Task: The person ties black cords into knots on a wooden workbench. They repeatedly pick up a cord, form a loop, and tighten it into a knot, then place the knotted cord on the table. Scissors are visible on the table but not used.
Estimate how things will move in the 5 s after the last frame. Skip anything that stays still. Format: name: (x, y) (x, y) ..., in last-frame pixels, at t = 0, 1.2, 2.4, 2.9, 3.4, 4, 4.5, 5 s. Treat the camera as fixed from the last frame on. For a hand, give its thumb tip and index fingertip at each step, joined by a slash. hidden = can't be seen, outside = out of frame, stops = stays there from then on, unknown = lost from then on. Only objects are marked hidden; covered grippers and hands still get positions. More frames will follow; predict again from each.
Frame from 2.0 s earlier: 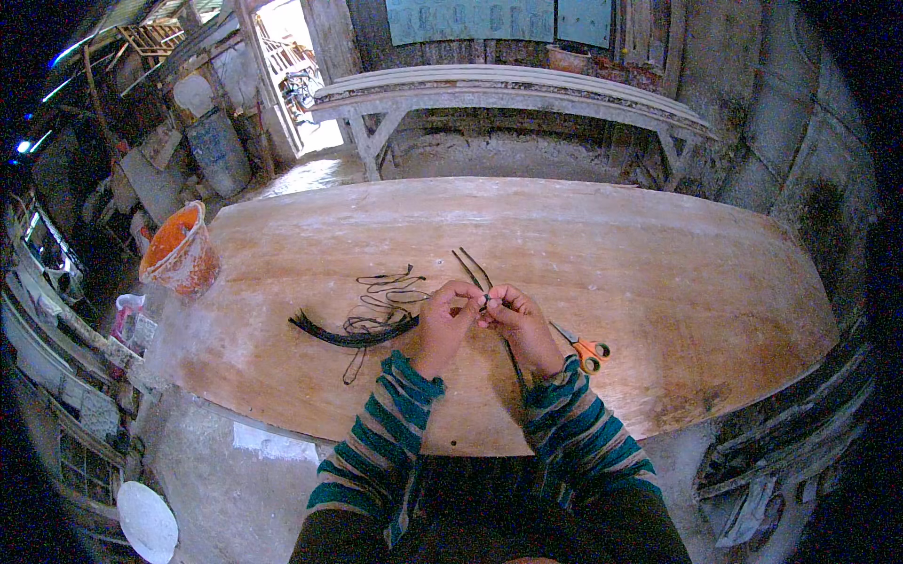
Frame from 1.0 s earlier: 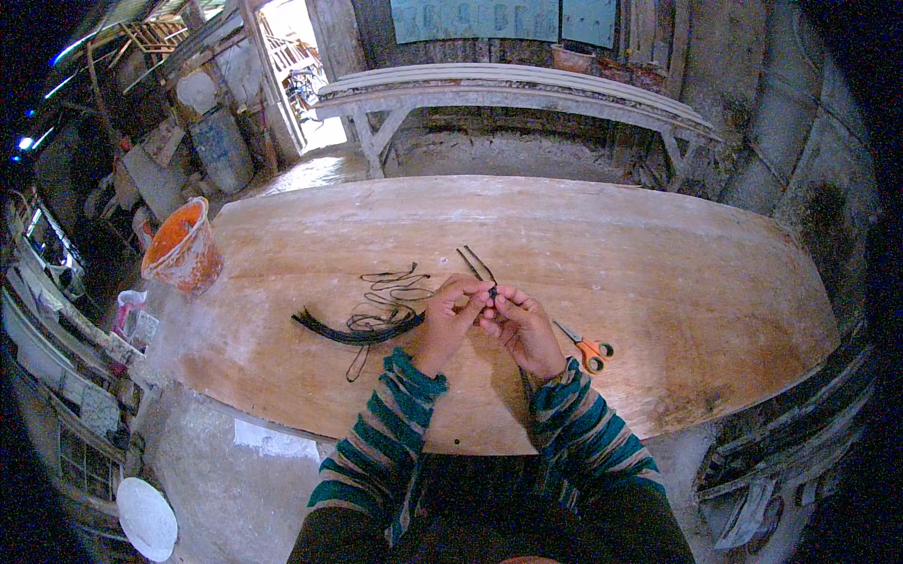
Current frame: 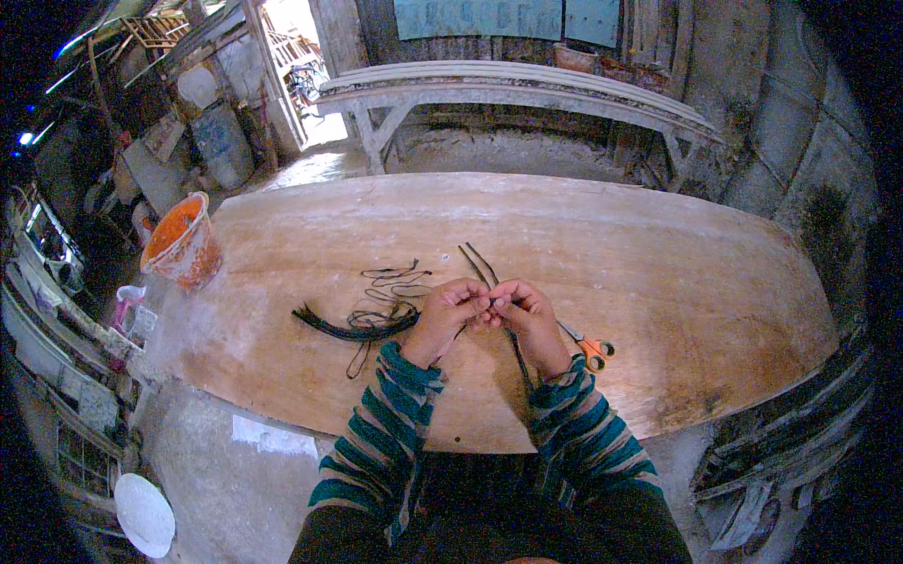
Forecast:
black flat cord: (490, 299) (485, 293) (506, 287) (486, 282) (474, 288) (502, 295) (470, 299) (524, 306)
left hand: (485, 299)/(488, 295) (489, 297)/(491, 293) (505, 313)/(504, 279) (460, 284)/(463, 279) (457, 282)/(458, 284) (489, 309)/(484, 306) (455, 277)/(452, 276) (513, 341)/(504, 336)
right hand: (498, 299)/(492, 296) (493, 297)/(498, 292) (505, 292)/(507, 291) (515, 286)/(517, 276) (494, 308)/(488, 296) (528, 283)/(531, 275) (497, 319)/(491, 320) (534, 281)/(541, 280)

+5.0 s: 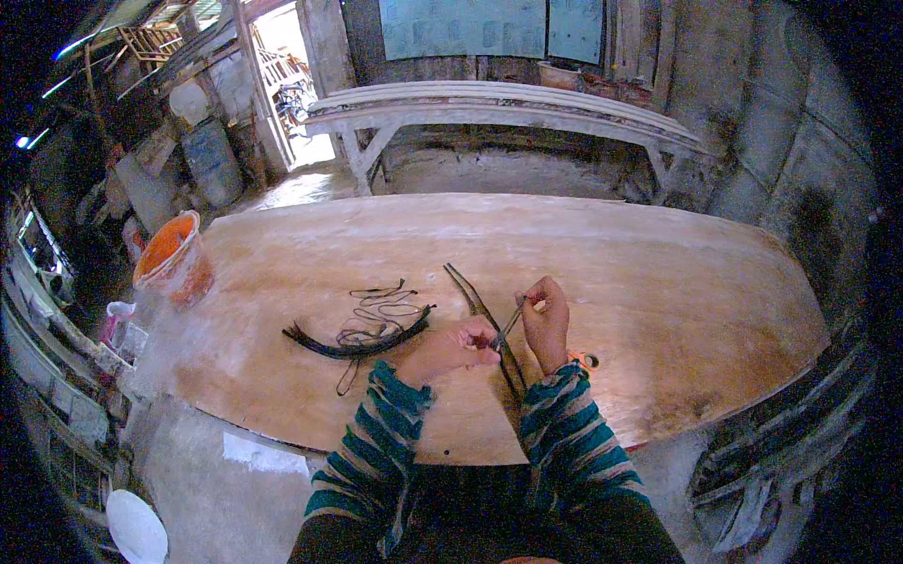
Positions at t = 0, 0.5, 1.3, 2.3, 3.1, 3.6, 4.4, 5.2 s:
black flat cord: (509, 323) (451, 326) (502, 316) (505, 321) (452, 326) (507, 320) (441, 324) (509, 317)
left hand: (499, 357)/(490, 352) (437, 299)/(435, 296) (495, 344)/(484, 339) (490, 343)/(489, 344) (439, 298)/(437, 297) (489, 341)/(491, 344) (432, 293)/(432, 292) (492, 332)/(491, 338)
right hand: (519, 298)/(525, 297) (471, 346)/(467, 343) (516, 291)/(520, 290) (513, 296)/(525, 301) (470, 348)/(466, 340) (519, 295)/(520, 296) (457, 347)/(454, 342) (517, 293)/(520, 294)

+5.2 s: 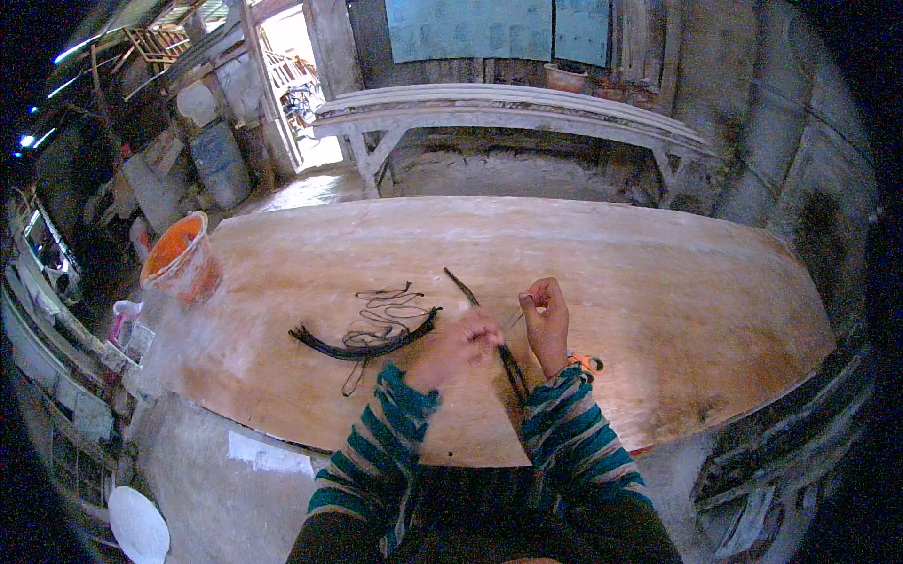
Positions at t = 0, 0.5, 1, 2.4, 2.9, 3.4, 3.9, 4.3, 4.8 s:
black flat cord: (514, 320) (498, 308) (461, 307) (484, 312) (471, 286) (502, 280) (496, 236) (467, 275) (470, 278)
left hand: (496, 336)/(496, 341) (480, 322)/(474, 324) (431, 295)/(434, 297) (479, 321)/(481, 305) (415, 284)/(418, 278) (434, 299)/(433, 296) (448, 304)/(444, 303) (471, 312)/(474, 307) (473, 315)/(475, 307)
right hand: (521, 296)/(525, 297) (518, 297)/(516, 297) (487, 319)/(484, 323) (493, 311)/(498, 314) (518, 298)/(516, 317) (572, 276)/(560, 269) (549, 286)/(544, 269) (487, 319)/(484, 320) (485, 325)/(485, 322)

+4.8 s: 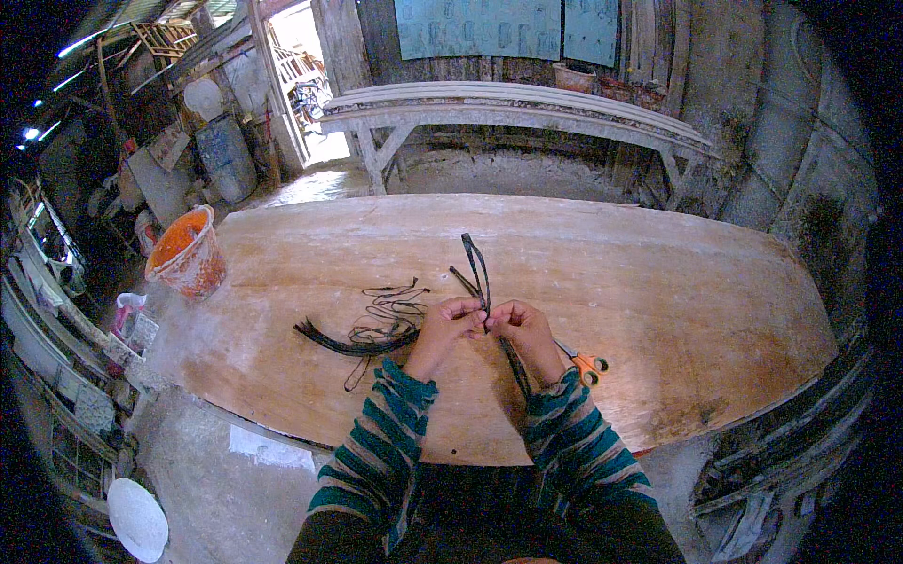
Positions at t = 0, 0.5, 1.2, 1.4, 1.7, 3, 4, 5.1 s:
black flat cord: (478, 275) (471, 274) (461, 275) (452, 280) (447, 284) (498, 273) (508, 272) (530, 301)

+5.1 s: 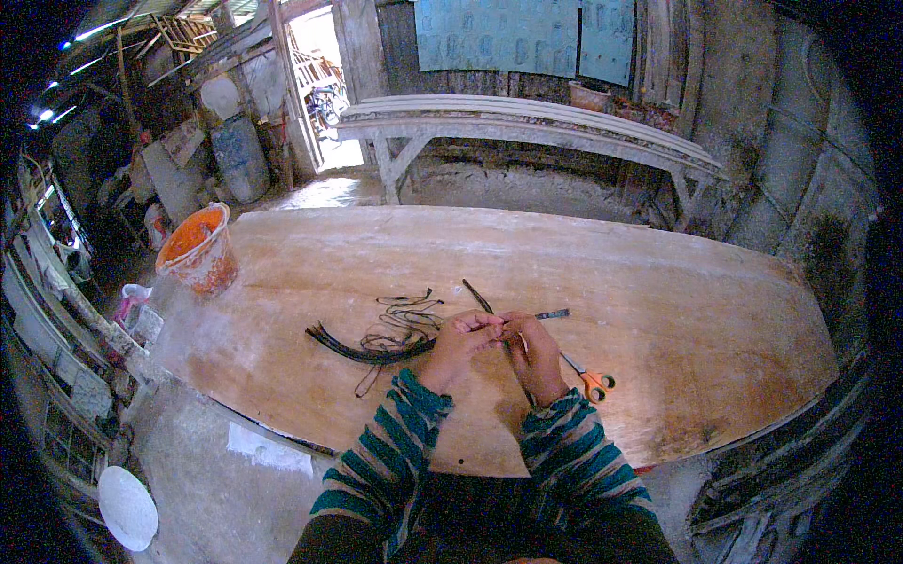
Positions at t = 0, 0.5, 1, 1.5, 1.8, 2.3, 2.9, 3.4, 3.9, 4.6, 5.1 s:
black flat cord: (542, 316) (509, 329) (508, 326) (543, 308) (541, 308) (527, 313) (508, 325) (512, 331) (505, 328) stops

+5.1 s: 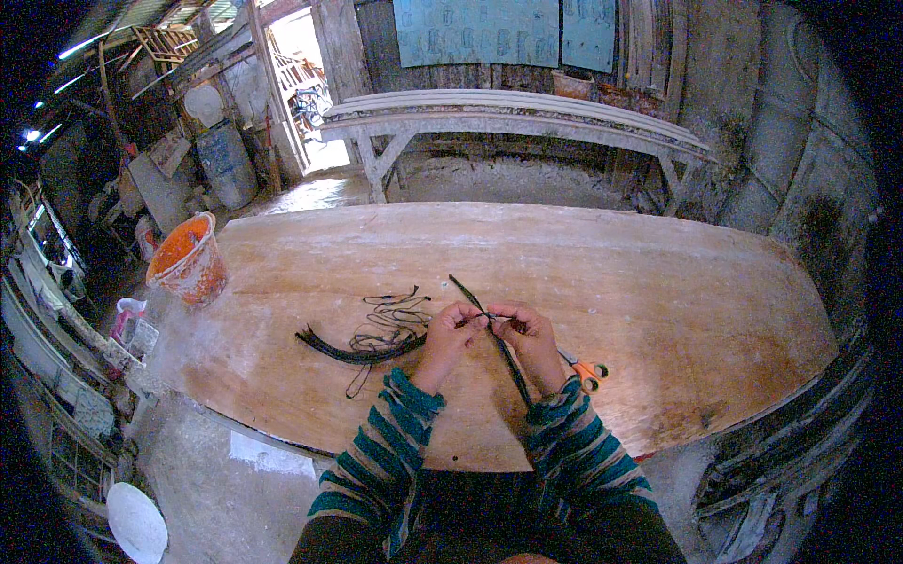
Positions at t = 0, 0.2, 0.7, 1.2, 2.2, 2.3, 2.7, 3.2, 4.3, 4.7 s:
black flat cord: (492, 317) (492, 320) (492, 317) (533, 306) (529, 315) (529, 315) (534, 310) (495, 323) (497, 324) (499, 330)

